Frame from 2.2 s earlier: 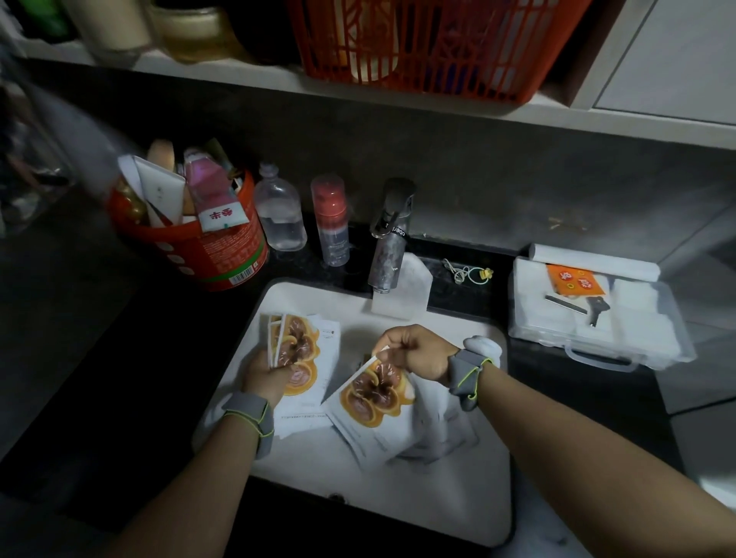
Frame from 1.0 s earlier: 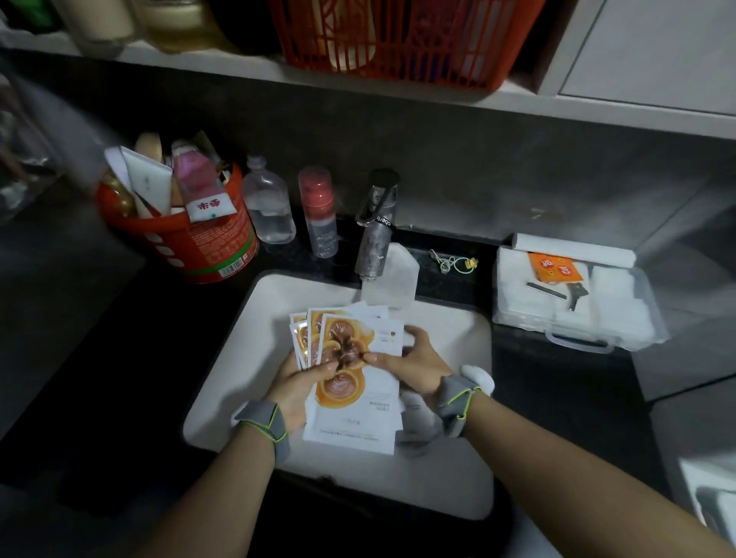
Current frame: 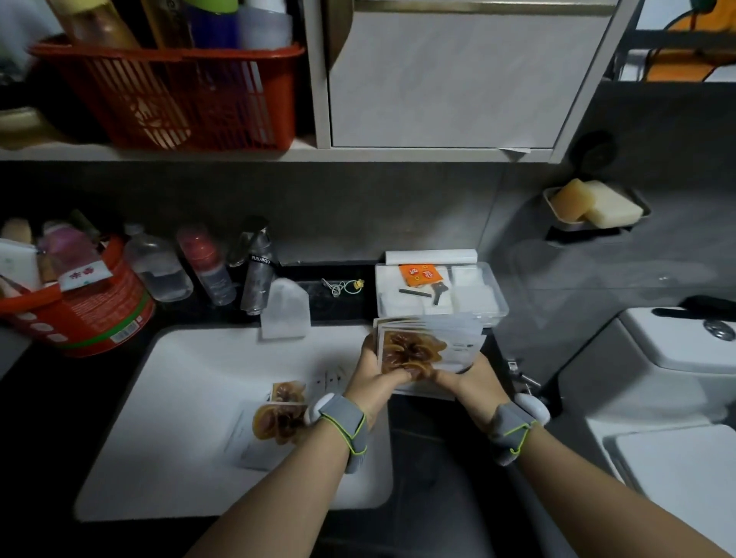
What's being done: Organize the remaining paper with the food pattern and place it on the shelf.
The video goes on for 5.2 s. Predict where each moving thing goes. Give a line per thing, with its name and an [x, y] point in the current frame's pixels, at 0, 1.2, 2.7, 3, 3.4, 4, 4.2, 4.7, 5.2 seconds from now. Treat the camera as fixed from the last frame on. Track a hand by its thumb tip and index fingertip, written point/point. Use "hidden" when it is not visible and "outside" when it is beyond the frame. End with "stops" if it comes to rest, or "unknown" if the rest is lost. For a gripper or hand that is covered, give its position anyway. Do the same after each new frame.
stack of white food-pattern packets: [428, 354] [488, 299] outside outside outside outside outside hidden hidden
left hand: [427, 376]/[399, 337] [471, 319]/[472, 302] outside outside outside outside [684, 108]/[683, 74] [356, 265]/[356, 240] [257, 357]/[259, 339]
right hand: [422, 370]/[427, 346] [507, 330]/[501, 299] outside outside outside outside [685, 123]/[690, 91] [368, 274]/[367, 255] [287, 356]/[288, 340]

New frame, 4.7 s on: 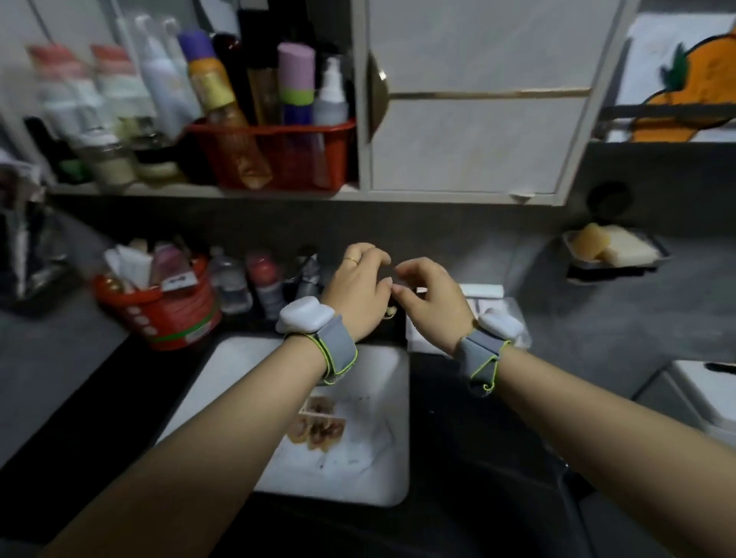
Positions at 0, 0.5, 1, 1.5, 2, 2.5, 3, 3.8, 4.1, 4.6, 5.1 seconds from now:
second stack of white food-pattern packets: [328, 435] [328, 435] [328, 435] [315, 431] [321, 435] [314, 426] [286, 424] [299, 421] [297, 418] [309, 435] [323, 435]
left hand: [384, 279]/[385, 261] [299, 356]/[301, 343] [283, 406]/[296, 394] [294, 423]/[298, 411] [299, 437]/[307, 415] [292, 425]/[290, 430] [271, 428]/[265, 427] [291, 426]/[291, 429] [292, 423]/[290, 421] [296, 440]/[294, 441] [319, 435]/[315, 448]
right hand: [393, 287]/[394, 273] [322, 358]/[325, 347] [321, 421]/[327, 394] [323, 447]/[335, 424] [338, 406]/[326, 406] [351, 415]/[344, 413] [351, 421]/[346, 412] [325, 426]/[320, 421] [331, 409]/[320, 410] [349, 406]/[359, 406] [333, 402]/[346, 394]

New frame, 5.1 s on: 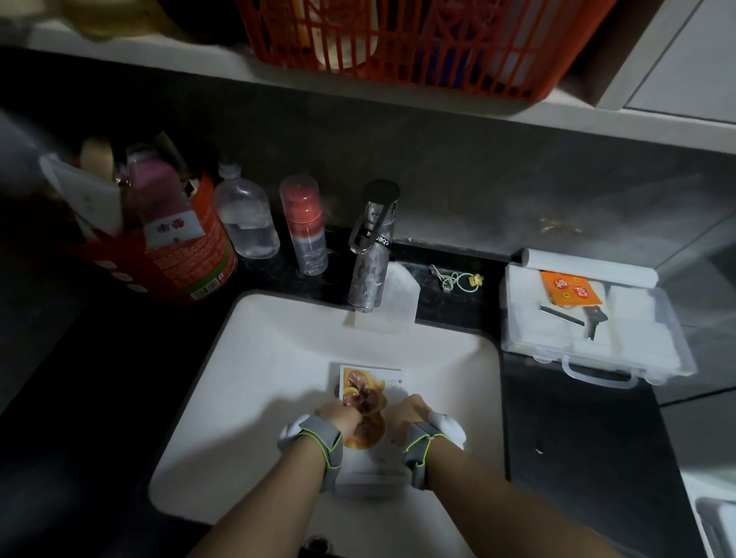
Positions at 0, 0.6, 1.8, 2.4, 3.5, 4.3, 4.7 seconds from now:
second stack of white food-pattern packets: [370, 426] [371, 419] [514, 376] [566, 412] outside hidden hidden
left hand: [362, 418]/[351, 421] [363, 409]/[351, 399] [469, 385]/[473, 370] [513, 417]/[489, 352] outside unknown
right hand: [389, 396]/[401, 379] [390, 414]/[390, 404] [575, 402]/[594, 354] [605, 442]/[633, 405] outside unknown

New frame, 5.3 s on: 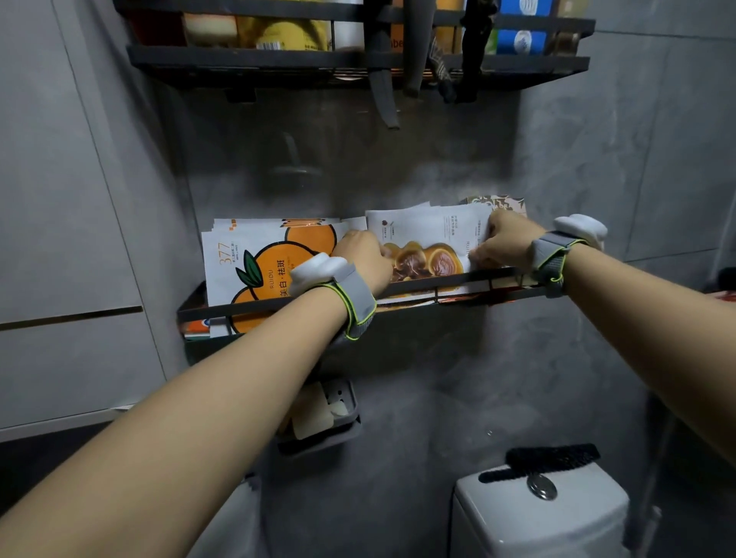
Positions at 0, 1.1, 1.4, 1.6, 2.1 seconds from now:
left hand: [375, 251]/[381, 257] [403, 255]/[371, 227] [406, 254]/[371, 219] [412, 252]/[372, 213] [366, 270]/[361, 219]
right hand: [472, 257]/[474, 248] [469, 245]/[474, 224] [472, 244]/[473, 236] [471, 246]/[474, 243] [470, 249]/[481, 204]

